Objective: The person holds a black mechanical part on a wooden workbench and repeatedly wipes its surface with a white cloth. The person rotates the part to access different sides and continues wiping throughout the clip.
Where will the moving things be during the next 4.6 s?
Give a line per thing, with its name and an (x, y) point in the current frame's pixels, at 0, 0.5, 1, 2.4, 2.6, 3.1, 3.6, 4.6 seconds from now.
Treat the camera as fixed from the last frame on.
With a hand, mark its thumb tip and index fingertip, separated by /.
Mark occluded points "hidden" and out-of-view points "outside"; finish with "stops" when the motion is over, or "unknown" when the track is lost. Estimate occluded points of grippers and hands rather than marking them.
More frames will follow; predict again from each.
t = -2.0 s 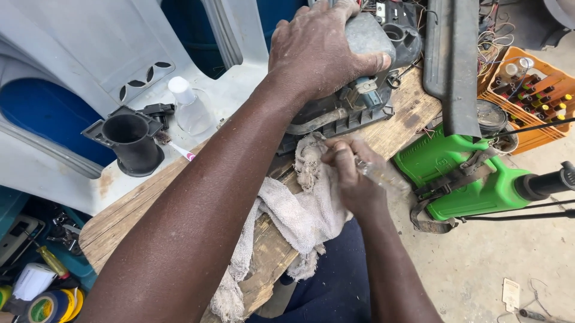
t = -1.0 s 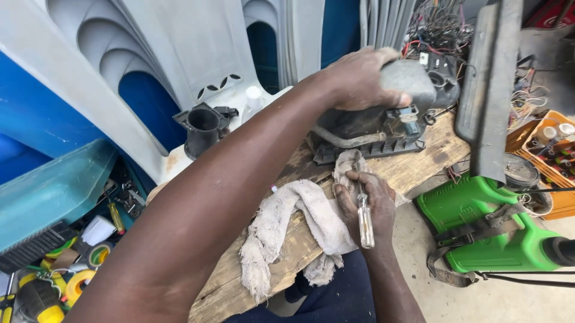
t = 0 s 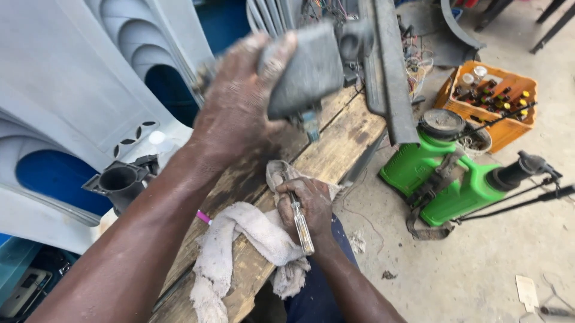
black plastic air filter housing: (292, 76) (297, 99) (266, 87) (262, 128) (263, 130) (267, 137) stops
clear-handled screwdriver: (300, 224) (305, 220) (301, 225) (309, 230) (312, 220) (349, 225) (315, 226) (304, 239)
left hand: (290, 129)/(288, 35) (284, 153)/(274, 65) (280, 87)/(208, 37) (294, 93)/(283, 66) (296, 92)/(284, 62) (299, 93)/(285, 68) (296, 90)/(283, 64) (294, 90)/(283, 72)
right hand: (286, 197)/(280, 191) (291, 195)/(284, 189) (287, 197)/(280, 192) (281, 197)/(275, 194) (282, 197)/(274, 197) (310, 207)/(302, 215) (284, 200)/(278, 200) (279, 205)/(274, 204)

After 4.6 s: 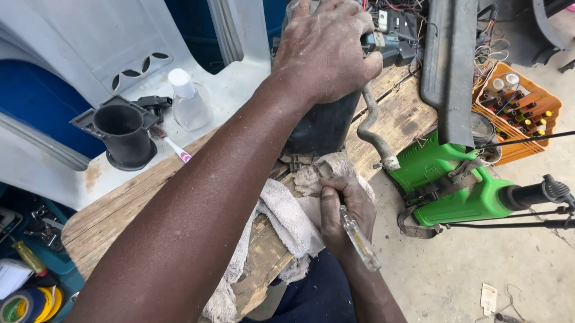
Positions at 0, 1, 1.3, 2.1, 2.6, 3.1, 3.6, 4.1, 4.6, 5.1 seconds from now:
black plastic air filter housing: (325, 103) (325, 103) (324, 103) (325, 99) (332, 101) (331, 102) (336, 101) (331, 101) (342, 105) (341, 101)
dirty white cloth: (292, 215) (293, 215) (292, 215) (291, 213) (294, 215) (295, 215) (295, 214) (292, 211) (306, 216) (302, 217)
clear-handled screwdriver: (352, 231) (361, 229) (360, 221) (360, 218) (366, 207) (372, 191) (351, 209) (331, 226) (389, 189) (363, 158)
left hand: (382, 55)/(369, 29) (378, 55)/(366, 36) (379, 53)/(367, 35) (384, 53)/(370, 26) (392, 54)/(380, 19) (386, 57)/(378, 23) (392, 53)/(376, 34) (386, 58)/(376, 25) (399, 57)/(378, 32) (394, 52)/(383, 19)
right hand: (328, 189)/(322, 185) (339, 185)/(333, 182) (329, 184)/(324, 185) (330, 185)/(320, 184) (328, 172)/(319, 175) (327, 162)/(319, 164) (325, 171)/(316, 174) (320, 185)/(319, 180) (350, 162)/(340, 165) (319, 151)/(315, 156)

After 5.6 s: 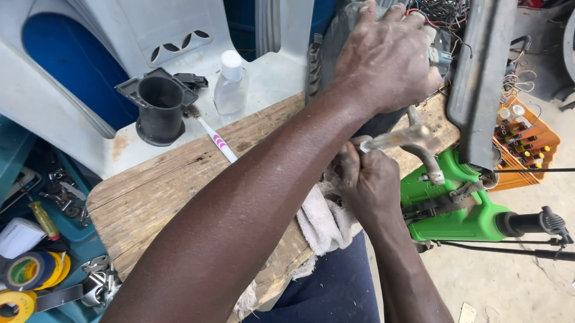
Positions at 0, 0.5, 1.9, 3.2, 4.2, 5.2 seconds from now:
black plastic air filter housing: (373, 99) (371, 104) (372, 109) (370, 107) (371, 109) (376, 111)
clear-handled screwdriver: (385, 142) (408, 172) (399, 220) (355, 237) (404, 217) (352, 237)
left hand: (435, 70)/(427, 44) (435, 63)/(427, 31) (436, 71)/(424, 40) (437, 71)/(428, 34) (442, 72)/(431, 34) (447, 72)/(435, 37)
right hand: (345, 146)/(341, 166) (368, 167)/(349, 171) (365, 183)/(372, 175) (348, 192)/(350, 179) (367, 187)/(357, 190) (348, 193)/(346, 185)

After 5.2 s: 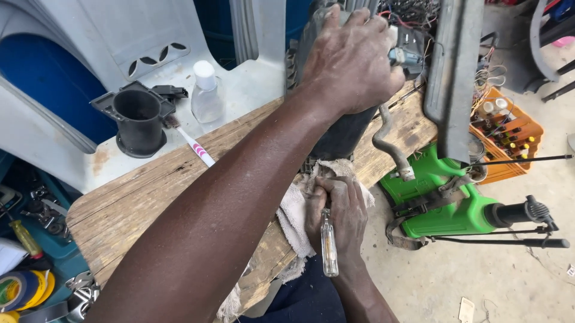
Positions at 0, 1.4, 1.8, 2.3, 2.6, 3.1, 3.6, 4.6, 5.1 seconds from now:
black plastic air filter housing: (346, 109) (344, 108) (341, 109) (340, 109) (337, 108) (336, 109) (337, 108) (337, 104) (331, 82)
dirty white cloth: (295, 215) (298, 218) (301, 215) (299, 213) (300, 214) (299, 215) (303, 216) (295, 211) (308, 221)
clear-handled screwdriver: (328, 233) (357, 222) (365, 216) (351, 232) (364, 233) (354, 233) (384, 238) (334, 221) (376, 232)
left hand: (407, 69)/(394, 37) (402, 69)/(387, 46) (402, 66)/(387, 48) (404, 67)/(390, 41) (398, 69)/(384, 42) (401, 67)/(384, 47) (398, 69)/(387, 35) (396, 64)/(386, 31) (325, 140)/(329, 133)
right hand: (322, 190)/(320, 183) (331, 180)/(324, 172) (337, 176)/(330, 171) (334, 188)/(329, 179) (338, 189)/(332, 185) (334, 189)/(330, 184) (369, 189)/(369, 181) (313, 198)/(327, 177) (356, 199)/(363, 186)

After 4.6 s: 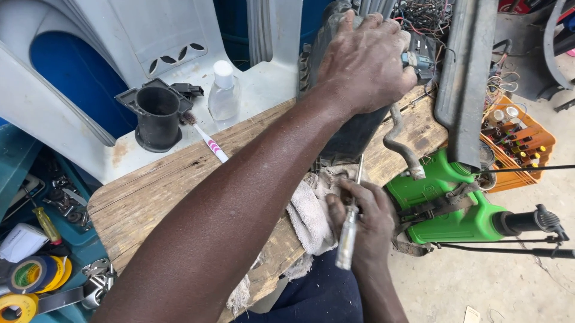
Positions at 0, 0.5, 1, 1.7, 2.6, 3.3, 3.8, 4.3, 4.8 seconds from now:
black plastic air filter housing: (355, 109) (352, 88) stops
dirty white cloth: (311, 214) (324, 223) (314, 216) (309, 226) (306, 222) (303, 224) (301, 226) (300, 218) (305, 221)
clear-handled screwdriver: (349, 224) (392, 237) (397, 232) (381, 240) (387, 279) (355, 235) (351, 206) (362, 228) (351, 235)
left hand: (418, 72)/(407, 40) (345, 144)/(350, 138) (317, 168)/(314, 175) (306, 199)/(330, 166) (310, 173)/(301, 166) (297, 174)/(295, 171) (298, 179)/(292, 189) (299, 167)/(302, 169) (308, 159)/(305, 164)
right hand: (328, 201)/(343, 181) (373, 204)/(379, 191) (376, 198)/(373, 183) (346, 198)/(363, 202) (353, 236)/(354, 196) (328, 206)/(328, 198) (321, 175)/(323, 169) (332, 198)/(333, 187) (327, 206)/(328, 191)

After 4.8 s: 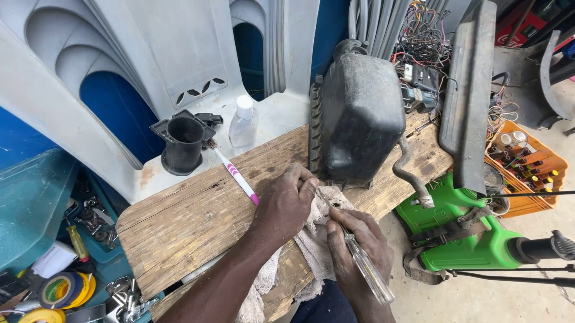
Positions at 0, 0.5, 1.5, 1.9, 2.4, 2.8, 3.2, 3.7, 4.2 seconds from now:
dirty white cloth: (313, 238) (312, 237) (311, 238) (299, 233) (300, 235) (328, 233) stops
clear-handled screwdriver: (356, 251) (352, 249) (355, 227) (353, 229) (358, 226) (408, 232) (392, 261) (371, 265) (369, 265)
left hand: (315, 179)/(312, 184) (317, 192)/(313, 182) (307, 184)/(310, 185) (316, 138)/(317, 128) (413, 121)/(405, 91) (454, 115)/(406, 77) (438, 111)/(412, 75) (438, 111)/(412, 72) (439, 111)/(415, 66)
right hand: (333, 224)/(333, 209) (336, 217)/(336, 205) (332, 200)/(333, 191) (330, 197)/(333, 190) (337, 200)/(335, 194) (375, 204)/(375, 202) (366, 218)/(369, 215) (358, 220)/(362, 216) (358, 220)/(363, 218)

